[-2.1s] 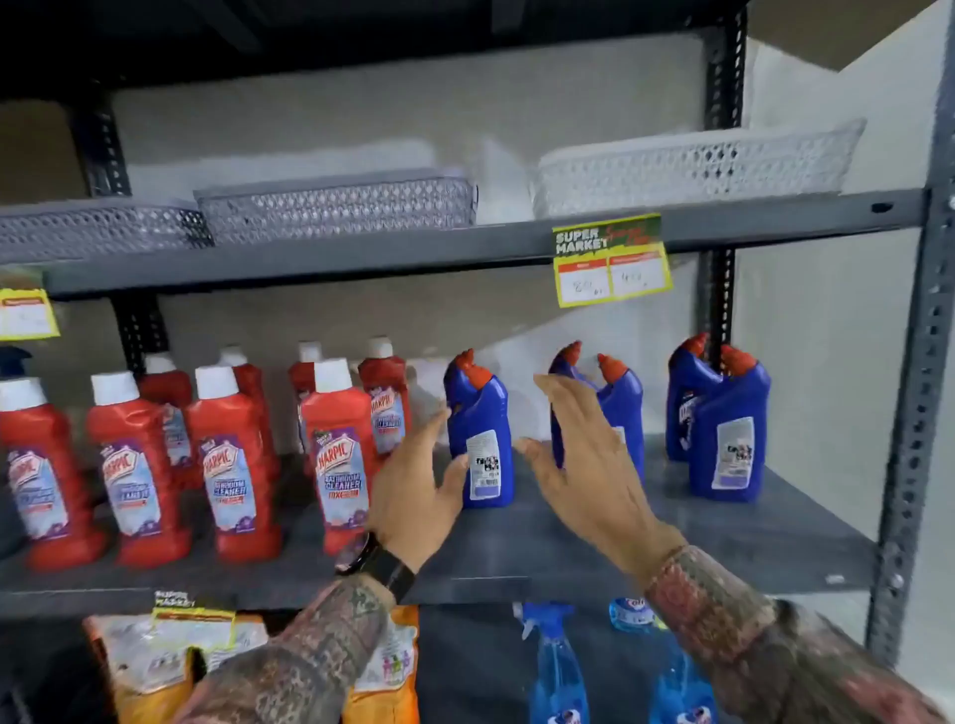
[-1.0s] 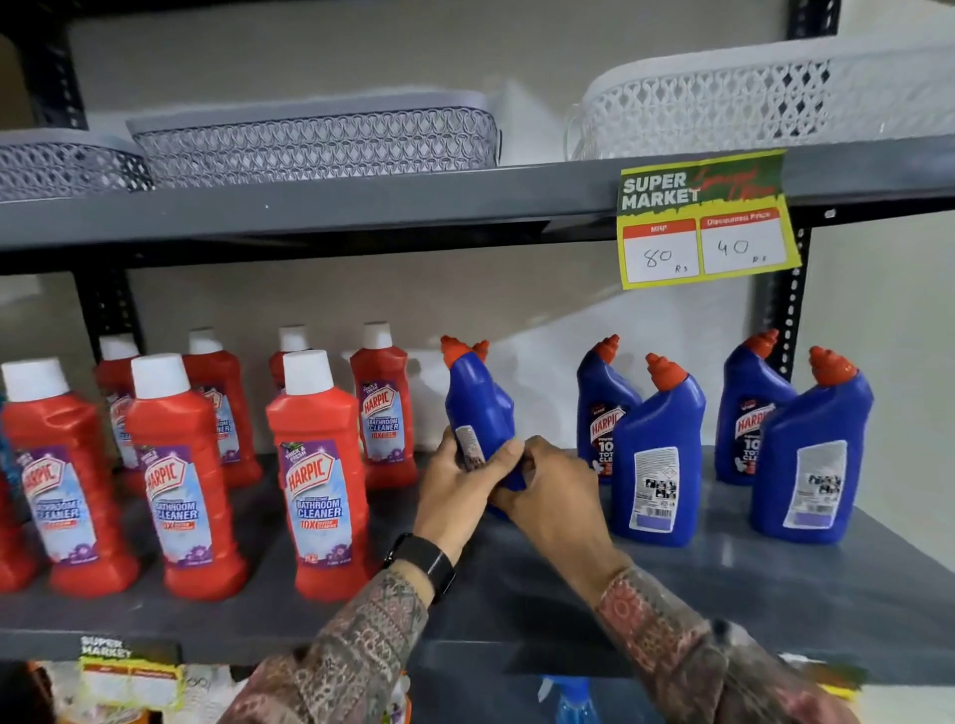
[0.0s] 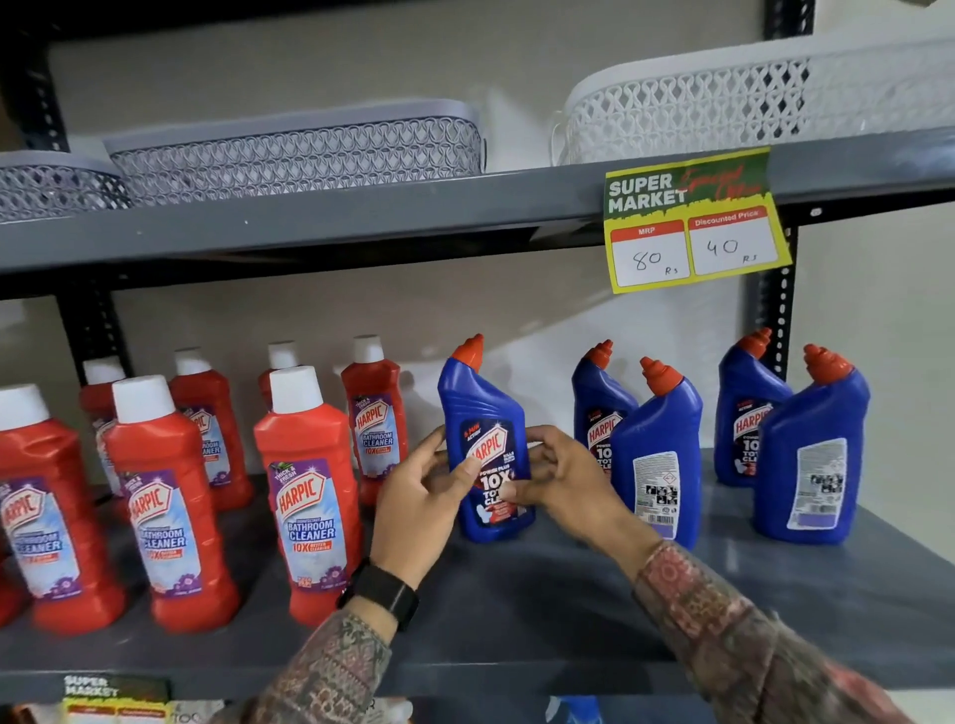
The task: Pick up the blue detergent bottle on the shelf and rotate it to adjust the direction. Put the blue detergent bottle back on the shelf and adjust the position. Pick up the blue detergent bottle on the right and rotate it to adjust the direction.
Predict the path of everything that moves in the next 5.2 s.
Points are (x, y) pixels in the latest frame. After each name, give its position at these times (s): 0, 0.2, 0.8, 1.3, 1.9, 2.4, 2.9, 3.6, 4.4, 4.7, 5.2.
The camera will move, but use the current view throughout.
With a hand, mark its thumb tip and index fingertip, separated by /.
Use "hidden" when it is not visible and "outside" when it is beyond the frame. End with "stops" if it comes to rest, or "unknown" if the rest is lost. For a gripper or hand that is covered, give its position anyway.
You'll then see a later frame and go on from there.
blue Harpic bottle with orange cap: (486, 445) (490, 459) (495, 466) stops
blue Harpic bottle with orange cap: (658, 460) (658, 460) (658, 460) (664, 460) (666, 416) (655, 437) (653, 446) (658, 458) stops
blue Harpic bottle with orange cap: (812, 454) (812, 454) (812, 454) (812, 454) (812, 454) (812, 454) (812, 454) (812, 454) (806, 456) (820, 420) (793, 417)
left hand: (477, 466)/(464, 429) (482, 500)/(473, 446) (507, 519)/(480, 469) (640, 498)/(619, 464) (707, 455)/(664, 408) (688, 470)/(647, 429) (650, 465)/(637, 429) (646, 471)/(622, 439) (797, 478)/(762, 446) (826, 424)/(761, 391) (819, 442)/(781, 399)
right hand: (504, 498)/(514, 447) (497, 515)/(521, 468) (606, 500)/(625, 447) (666, 539)/(680, 488) (654, 511)/(691, 476) (648, 547)/(659, 450) (672, 496)/(677, 448) (697, 508)/(708, 459) (805, 518)/(829, 475) (809, 485)/(851, 448) (792, 524)/(796, 443)

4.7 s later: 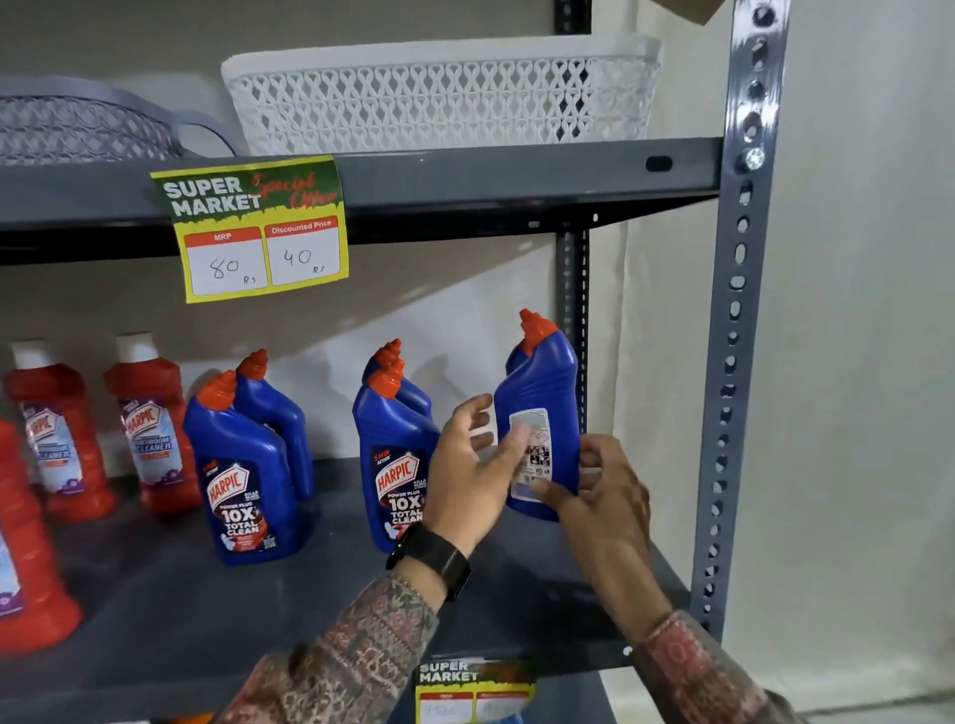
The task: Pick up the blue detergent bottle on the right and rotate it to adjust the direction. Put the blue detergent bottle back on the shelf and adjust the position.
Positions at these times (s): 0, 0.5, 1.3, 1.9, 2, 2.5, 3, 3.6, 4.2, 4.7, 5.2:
blue Harpic bottle with orange cap: (397, 463) (397, 463) (397, 463) (397, 463) (397, 463) (397, 463) (397, 463) (397, 463) (402, 461) (394, 496) (381, 500)
blue Harpic bottle with orange cap: (539, 421) (513, 419) (519, 454) (520, 459) (523, 466) (537, 491) (573, 497) stops
left hand: (529, 427)/(493, 394) (521, 443)/(510, 401) (506, 464)/(503, 419) (506, 508)/(493, 479) (506, 519)/(494, 486) (516, 577)/(514, 544) (554, 590)/(544, 541) (451, 551)/(450, 535) (381, 526)/(380, 492) (361, 574)/(363, 542) (351, 591)/(344, 529)
right hand: (531, 483)/(569, 447) (494, 524)/(532, 442) (521, 508)/(547, 460) (515, 525)/(538, 466) (524, 539)/(546, 481) (569, 587)/(583, 517) (594, 594)/(630, 512) (536, 615)/(545, 583) (411, 526)/(424, 485) (406, 578)/(429, 533) (402, 593)/(422, 537)

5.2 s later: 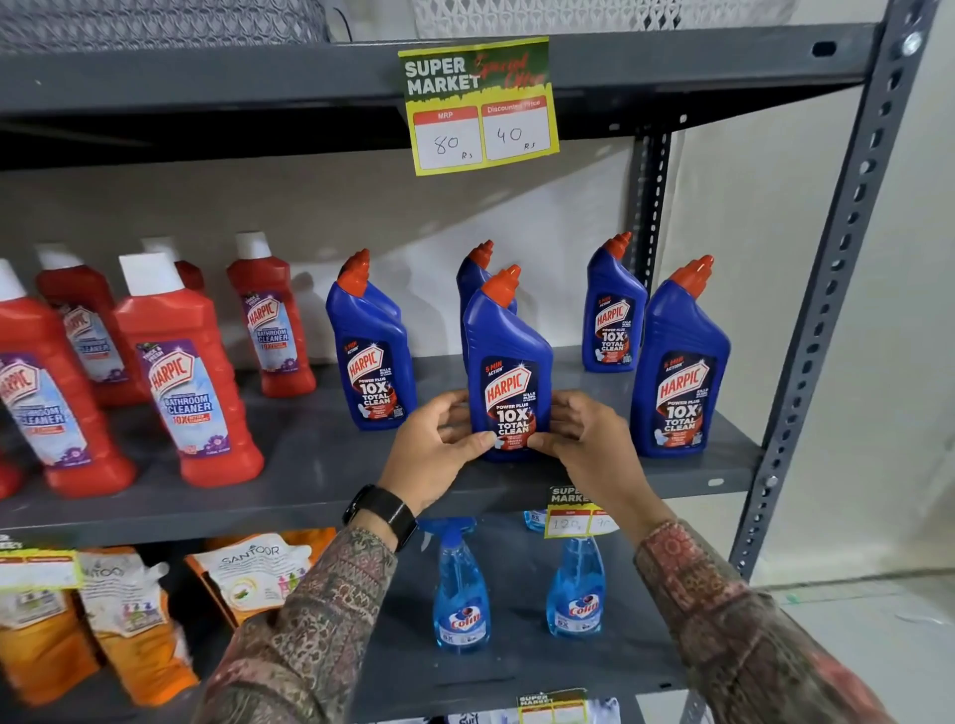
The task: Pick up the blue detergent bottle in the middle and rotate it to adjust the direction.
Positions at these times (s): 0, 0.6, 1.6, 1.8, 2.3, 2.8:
blue Harpic bottle with orange cap: (372, 352) (372, 352) (372, 352) (372, 357) (364, 377) (353, 383)
left hand: (492, 437)/(475, 395) (492, 437)/(475, 402) (364, 395)/(355, 370) (364, 400)/(359, 380) (347, 433)/(342, 398) (333, 439)/(317, 402)
right hand: (530, 441)/(540, 401) (530, 441)/(539, 403) (380, 388)/(407, 353) (383, 392)/(399, 372) (376, 435)/(399, 396) (371, 447)/(391, 407)

